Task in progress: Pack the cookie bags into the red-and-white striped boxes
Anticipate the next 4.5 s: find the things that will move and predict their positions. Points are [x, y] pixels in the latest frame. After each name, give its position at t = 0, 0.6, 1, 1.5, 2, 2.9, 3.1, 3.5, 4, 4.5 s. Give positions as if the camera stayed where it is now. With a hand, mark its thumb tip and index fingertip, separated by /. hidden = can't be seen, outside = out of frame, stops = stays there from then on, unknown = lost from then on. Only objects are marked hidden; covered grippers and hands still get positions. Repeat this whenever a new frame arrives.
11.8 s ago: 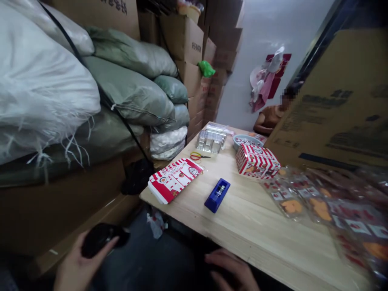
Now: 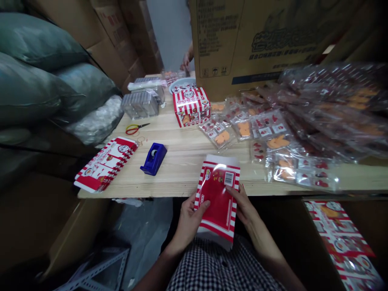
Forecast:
red-and-white striped box: [216, 200] [210, 214] [210, 205] [213, 211] [211, 218] [214, 220] [214, 221] [215, 223] [218, 224] [218, 222]
left hand: [209, 202]/[209, 195] [198, 188]/[196, 176] [193, 183]/[189, 173] [193, 186]/[192, 175] [193, 188]/[195, 186] [196, 186]/[193, 174] [199, 187]/[201, 178] [200, 189]/[204, 184] [208, 187]/[204, 191] [207, 186]/[212, 187]
right hand: [224, 187]/[223, 179] [217, 196]/[213, 187] [222, 186]/[227, 168] [227, 187]/[230, 170] [219, 184]/[219, 183] [222, 185]/[224, 171] [222, 187]/[217, 180] [223, 189]/[219, 185] [219, 187]/[217, 189] [220, 187]/[214, 184]

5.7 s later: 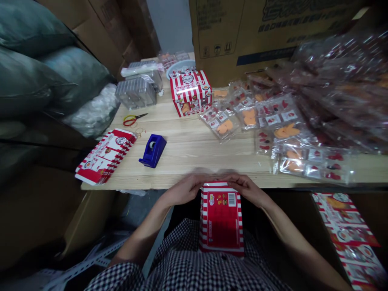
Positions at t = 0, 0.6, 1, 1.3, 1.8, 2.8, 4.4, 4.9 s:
red-and-white striped box: [221, 218] [220, 220] [221, 220] [221, 219] [222, 221] [225, 203] [205, 208] [200, 200]
left hand: [209, 187]/[223, 184] [208, 195]/[216, 184] [208, 190]/[214, 184] [208, 188]/[213, 184] [210, 192]/[215, 186] [198, 214]/[212, 206] [166, 164]/[150, 153] [144, 157]/[145, 161]
right hand: [228, 183]/[221, 182] [234, 187]/[225, 182] [234, 189]/[226, 182] [230, 186]/[225, 182] [234, 195]/[226, 187] [230, 203]/[224, 187] [211, 181]/[208, 175] [219, 177]/[218, 169]

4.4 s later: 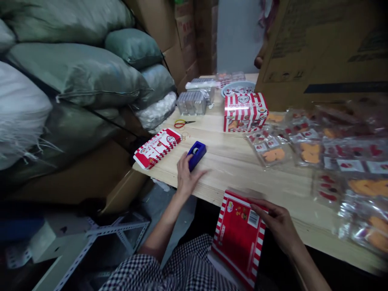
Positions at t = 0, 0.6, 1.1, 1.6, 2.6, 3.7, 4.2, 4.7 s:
red-and-white striped box: [239, 236] [242, 226] [263, 205] [249, 193] [257, 197] [247, 184] [245, 187] [236, 184]
clear cookie bag: [370, 226] [370, 226] [370, 226] [370, 226] [370, 226] outside [258, 265] [184, 199]
left hand: [206, 172]/[195, 158] [190, 159]/[188, 163] [183, 168]/[183, 171] [252, 195]/[229, 159] [247, 189]/[247, 187] [250, 178]/[243, 159] [238, 237]/[246, 226] [173, 195]/[173, 185]
right hand: [251, 208]/[247, 200] [269, 210]/[268, 201] [292, 206]/[298, 195] [260, 212]/[254, 203] [291, 192]/[292, 178] outside [253, 238]/[239, 211] [238, 202]/[220, 173]

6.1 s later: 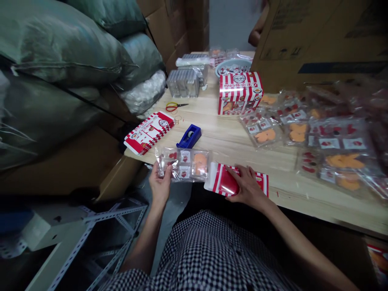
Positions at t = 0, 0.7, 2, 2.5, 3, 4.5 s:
red-and-white striped box: [238, 182] [241, 182] [239, 177] [260, 158] [249, 164] [269, 178]
clear cookie bag: [184, 165] [198, 176] [216, 168] [272, 156] hidden [292, 175]
left hand: [172, 167]/[162, 157] [191, 175]/[195, 168] [214, 168]/[222, 164] [247, 167]/[239, 138] [246, 143]/[241, 141] [250, 165]/[258, 160]
right hand: [228, 195]/[227, 168] [229, 195]/[227, 167] [227, 190]/[231, 160] [237, 169]/[289, 153] [265, 171]/[261, 157] [310, 178]/[292, 174]

